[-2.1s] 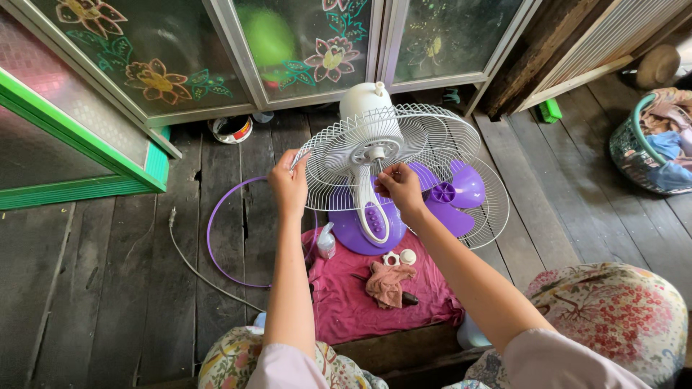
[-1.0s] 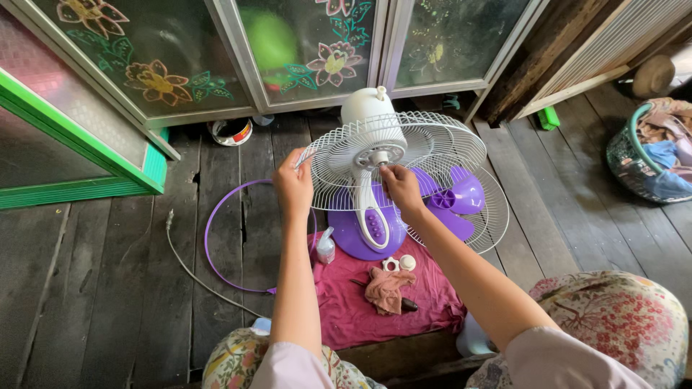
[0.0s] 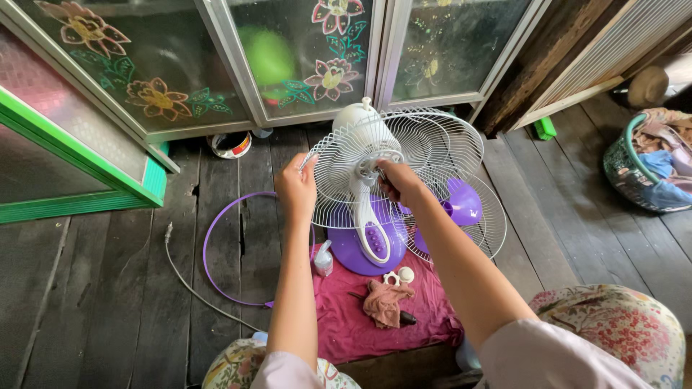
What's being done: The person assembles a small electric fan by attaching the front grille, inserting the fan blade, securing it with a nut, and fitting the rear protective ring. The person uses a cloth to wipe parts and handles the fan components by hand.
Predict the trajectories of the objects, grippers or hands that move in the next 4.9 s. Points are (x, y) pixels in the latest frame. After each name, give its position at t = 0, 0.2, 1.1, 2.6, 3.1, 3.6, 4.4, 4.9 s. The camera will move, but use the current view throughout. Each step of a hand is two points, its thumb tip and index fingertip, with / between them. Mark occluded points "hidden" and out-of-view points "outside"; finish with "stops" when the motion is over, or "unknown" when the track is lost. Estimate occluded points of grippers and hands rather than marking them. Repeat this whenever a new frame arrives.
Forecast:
white wire rear fan grille: (387, 169) (387, 168) (384, 161) (382, 160) (382, 160) (377, 163) stops
left hand: (314, 158)/(312, 158) (313, 155)/(310, 157) (306, 154)/(303, 158) (306, 154)/(303, 156) (352, 178)/(353, 168) (370, 175)/(368, 160) (365, 170)/(375, 157) (365, 172)/(371, 159)
right hand: (380, 162)/(381, 180) (379, 161)/(383, 181) (378, 161)/(379, 174) (382, 178)/(377, 148) (383, 178)/(379, 147) (381, 181)/(379, 148) (381, 179)/(390, 156) (400, 194)/(400, 181)

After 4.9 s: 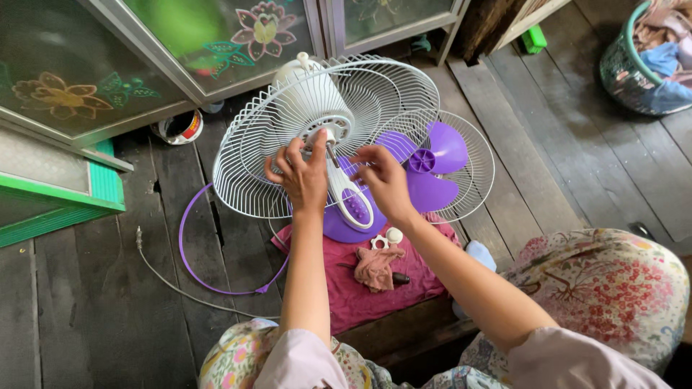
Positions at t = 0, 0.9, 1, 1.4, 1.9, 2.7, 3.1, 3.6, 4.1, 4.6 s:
white star-shaped lock nut: (379, 243) (381, 236) (380, 235) (371, 227) (341, 162) (334, 144) (328, 144) stops
left hand: (320, 149)/(323, 134) (321, 148)/(330, 130) (321, 148)/(330, 130) (321, 150)/(328, 133) (321, 155)/(331, 135) (301, 169)/(308, 147) (245, 175)/(211, 157) (239, 176)/(242, 163) stops
right hand: (362, 169)/(360, 154) (387, 251)/(376, 234) (386, 247)/(377, 236) (379, 230)/(376, 219) (349, 171)/(351, 152) (339, 158)/(337, 137) (336, 160)/(336, 139) (343, 165)/(329, 142) (327, 160)/(342, 135) (337, 162)/(338, 137)

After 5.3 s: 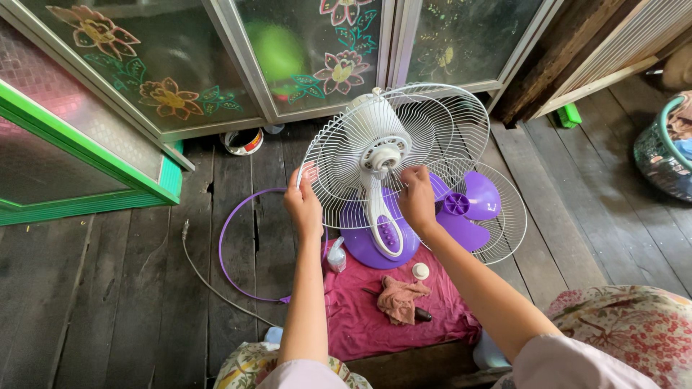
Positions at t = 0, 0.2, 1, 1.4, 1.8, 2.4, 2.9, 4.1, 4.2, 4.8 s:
left hand: (306, 174)/(310, 163) (306, 173)/(310, 163) (304, 172)/(309, 163) (303, 174)/(308, 164) (304, 173)/(307, 164) (302, 171)/(307, 162) (304, 172)/(308, 163) (315, 171)/(319, 167) (320, 169)/(318, 168) (314, 163)/(320, 158)
right hand: (407, 192)/(398, 170) (415, 190)/(405, 165) (408, 183)/(400, 158) (401, 181)/(395, 147) (405, 171)/(391, 143) (393, 173)/(389, 149) (377, 171)/(387, 146) (372, 163)/(396, 143) (372, 164)/(397, 142) (371, 163)/(391, 143)

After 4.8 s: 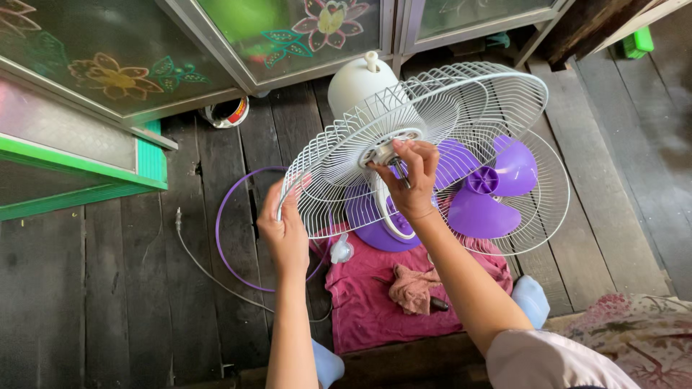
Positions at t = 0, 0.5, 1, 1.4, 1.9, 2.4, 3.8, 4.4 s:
white wire rear fan grille: (402, 148) (403, 145) (400, 153) (388, 157) (387, 147) stops
left hand: (291, 188)/(299, 176) (290, 189)/(299, 177) (320, 157)/(304, 130) (336, 143)/(328, 119) (274, 224)/(269, 212) (286, 232)/(278, 235) (374, 298)/(371, 293) (375, 282)/(373, 275)
right hand: (373, 165)/(397, 144) (374, 164)/(398, 141) (457, 183)/(457, 161) (482, 184)/(485, 161) (441, 258)/(435, 250) (454, 291)/(449, 286) (437, 265)/(442, 251) (479, 213)/(508, 186)

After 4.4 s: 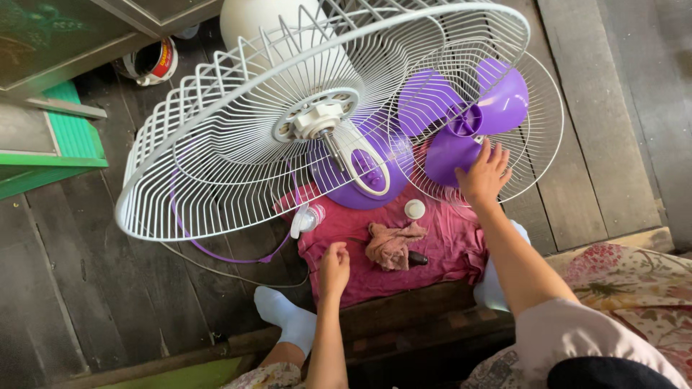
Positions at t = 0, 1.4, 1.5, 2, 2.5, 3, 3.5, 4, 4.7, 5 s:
white wire rear fan grille: (320, 117) (320, 117) (320, 117) (320, 117) (320, 117) (320, 117) (315, 127) (352, 116) (374, 130) (387, 134)
white and purple fan body: (330, 119) (330, 119) (330, 119) (330, 119) (330, 119) (330, 119) (330, 119) (334, 127) (340, 137) (340, 138)
purple fan blade: (465, 121) (443, 297) (407, 315) (374, 316) (398, 336) (406, 241) (413, 194) (407, 188) (409, 181) (414, 187)
left hand: (345, 251)/(343, 244) (365, 332)/(360, 320) (354, 337)/(341, 334) (299, 352)/(297, 353) outside outside/(308, 385) (178, 203)/(119, 170) (205, 177)/(190, 149) (228, 238)/(200, 222) (239, 255)/(207, 242)
right hand: (455, 169)/(487, 136) (478, 288)/(473, 272) (516, 272)/(488, 258) (405, 342)/(419, 285) (374, 343)/(396, 292) (396, 296)/(395, 264) (399, 244)/(400, 222) (380, 226)/(401, 202) (375, 218)/(424, 183) (382, 219)/(405, 201)

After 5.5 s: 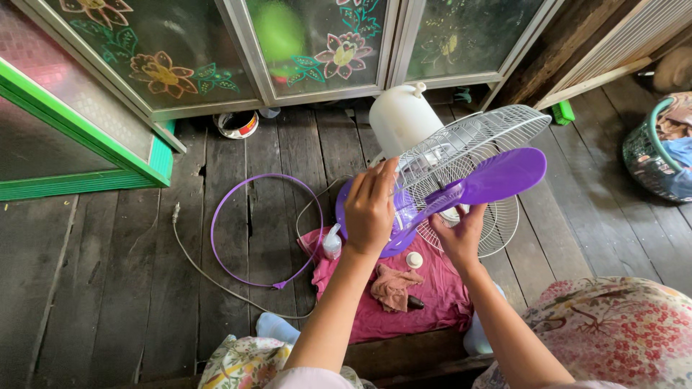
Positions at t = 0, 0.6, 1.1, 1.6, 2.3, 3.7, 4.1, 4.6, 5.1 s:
white wire rear fan grille: (449, 153) (448, 153) (460, 159) (470, 167) (497, 235) (435, 152) (433, 128) (430, 130) (417, 138)
white and purple fan body: (395, 168) (395, 169) (401, 173) (406, 177) (425, 193) (398, 156) (396, 145) (400, 148) (397, 156)
purple fan blade: (449, 194) (447, 192) (447, 180) (455, 183) (474, 235) (413, 169) (413, 147) (410, 149) (396, 152)
left hand: (387, 180)/(391, 157) (386, 187)/(395, 162) (395, 192)/(403, 170) (404, 199)/(411, 179) (452, 275)/(449, 251) (368, 164)/(374, 150) (360, 119)/(370, 103) (354, 123)/(362, 106) (339, 153)/(328, 130)
right hand: (429, 211)/(466, 186) (429, 209)/(464, 184) (425, 200)/(457, 180) (429, 206)/(461, 189) (455, 254)/(477, 241) (405, 179)/(432, 164) (404, 149)/(431, 145) (402, 150)/(433, 143) (436, 196)/(452, 182)

